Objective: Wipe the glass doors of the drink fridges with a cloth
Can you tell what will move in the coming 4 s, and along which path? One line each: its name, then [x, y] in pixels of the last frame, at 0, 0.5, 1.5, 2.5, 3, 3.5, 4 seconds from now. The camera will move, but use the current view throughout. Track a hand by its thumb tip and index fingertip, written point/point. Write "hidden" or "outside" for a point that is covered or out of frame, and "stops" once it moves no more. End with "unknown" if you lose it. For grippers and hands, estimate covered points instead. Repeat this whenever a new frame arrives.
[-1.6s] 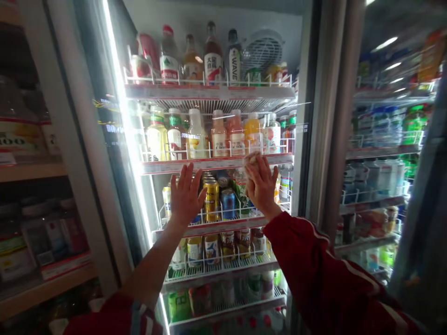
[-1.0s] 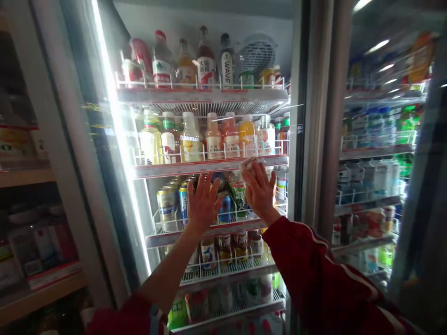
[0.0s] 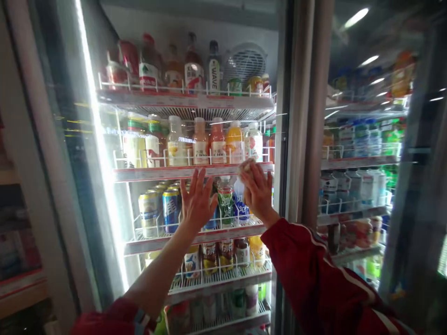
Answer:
crumpled beige cloth: [246, 169] [232, 155] [158, 164] [107, 175] [98, 248] [131, 250] [162, 246]
left hand: [215, 194]/[214, 176] [211, 189]/[209, 172] [142, 191]/[129, 171] [108, 231]/[103, 212] [85, 295]/[95, 272] [86, 318]/[92, 285] [146, 300]/[146, 267]
right hand: [250, 184]/[244, 170] [239, 171]/[229, 158] [170, 177]/[152, 166] [122, 194]/[96, 185] [107, 264]/[91, 264] [141, 266]/[121, 265] [174, 260]/[156, 258]

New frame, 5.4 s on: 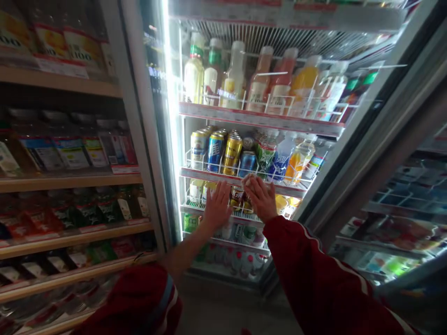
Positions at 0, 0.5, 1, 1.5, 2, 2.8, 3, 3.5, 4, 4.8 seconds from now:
crumpled beige cloth: [249, 181] [277, 187] [303, 195] [305, 195] [279, 191] [262, 181] [250, 187] [235, 185] [221, 180] [203, 173]
left hand: [231, 205]/[230, 186] [259, 209]/[261, 191] [277, 216]/[282, 200] [272, 216]/[277, 199] [262, 213]/[268, 197] [241, 207]/[243, 190] [235, 205]/[236, 189] [223, 202]/[224, 185] [208, 197]/[208, 180] [189, 196]/[189, 180]
right hand: [251, 197]/[242, 189] [280, 201]/[271, 190] [296, 209]/[294, 196] [299, 206]/[299, 194] [281, 203]/[274, 193] [262, 196]/[255, 186] [253, 199]/[245, 190] [240, 198]/[230, 189] [225, 194]/[216, 186] [206, 187]/[197, 179]

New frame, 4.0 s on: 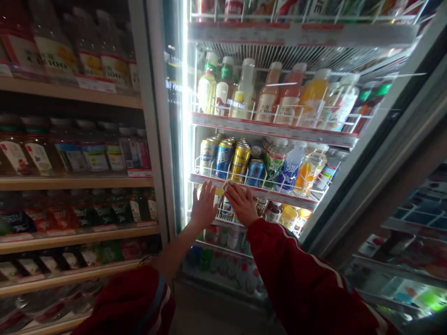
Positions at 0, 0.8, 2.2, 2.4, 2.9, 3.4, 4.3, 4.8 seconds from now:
crumpled beige cloth: [228, 187] [211, 179] [177, 185] [185, 165] [187, 165] [207, 162] [234, 174] [249, 173]
left hand: [215, 204]/[215, 187] [196, 202]/[197, 185] [171, 197]/[170, 179] [175, 193]/[173, 175] [180, 186]/[178, 168] [193, 181]/[191, 163] [221, 184]/[223, 167] [238, 188]/[243, 172]
right hand: [232, 201]/[223, 193] [213, 194]/[205, 185] [181, 194]/[174, 189] [191, 178]/[180, 169] [193, 175]/[184, 169] [211, 177]/[202, 168] [237, 189]/[228, 179] [251, 188]/[244, 179]

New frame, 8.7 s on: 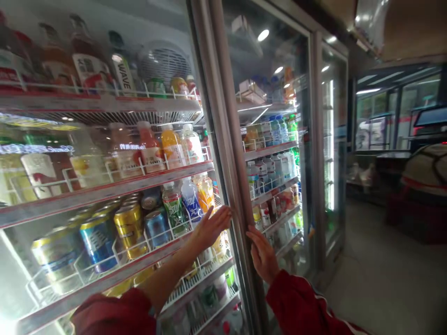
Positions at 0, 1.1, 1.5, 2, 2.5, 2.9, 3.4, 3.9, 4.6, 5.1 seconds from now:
crumpled beige cloth: [228, 214] [197, 195] [178, 212] [160, 215] [132, 219] [159, 238] [126, 249] [64, 246] outside outside
left hand: [223, 222]/[231, 213] [192, 206]/[199, 193] [173, 225]/[180, 210] [156, 230]/[163, 215] [139, 234]/[141, 215] [148, 255]/[160, 239] [114, 270]/[128, 256] [64, 275]/[75, 249] outside outside
right hand: [255, 245]/[246, 233] [227, 240]/[219, 224] [198, 224]/[194, 207] [184, 219]/[181, 203] [180, 222]/[182, 204] [183, 225]/[181, 207] [144, 214]/[139, 194] [139, 219]/[151, 194] [83, 261]/[83, 233] [86, 261]/[81, 237]

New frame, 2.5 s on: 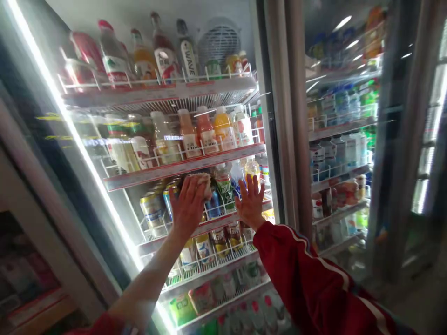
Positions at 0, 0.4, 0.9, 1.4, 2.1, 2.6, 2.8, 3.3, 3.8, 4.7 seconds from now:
crumpled beige cloth: [203, 186] [221, 206] [197, 210] [161, 200] [123, 212] [113, 229] [121, 240] [142, 251] [139, 238] [144, 233]
left hand: [207, 199]/[210, 184] [213, 217]/[222, 207] [191, 224]/[200, 215] [164, 219]/[166, 204] [130, 233]/[130, 214] [116, 248]/[119, 231] [122, 259]/[126, 242] [141, 266]/[144, 253] [143, 255]/[144, 241] [147, 273]/[127, 256]
right hand: [236, 195]/[240, 178] [238, 198]/[238, 182] [209, 184]/[205, 167] [207, 187]/[213, 168] [174, 212]/[171, 193] [176, 213]/[171, 196] [178, 213]/[173, 198] [179, 213]/[172, 199] [179, 213]/[166, 200] [141, 258]/[131, 245]

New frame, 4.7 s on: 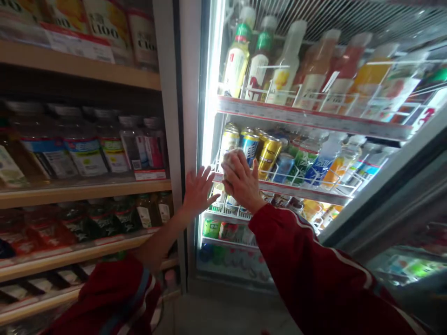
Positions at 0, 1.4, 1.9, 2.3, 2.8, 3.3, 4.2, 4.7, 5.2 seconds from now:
crumpled beige cloth: [232, 163] [296, 214] [268, 212] [238, 196] [236, 220] [409, 134] outside outside outside
left hand: [218, 195]/[214, 174] [280, 256]/[277, 237] [264, 265]/[262, 244] [245, 276]/[241, 254] [237, 284]/[234, 262] [301, 248]/[313, 231] outside outside outside
right hand: [223, 181]/[220, 167] [301, 223]/[293, 221] [275, 221]/[265, 220] [247, 209]/[234, 206] [244, 225]/[233, 226] [403, 165]/[404, 145] outside outside outside

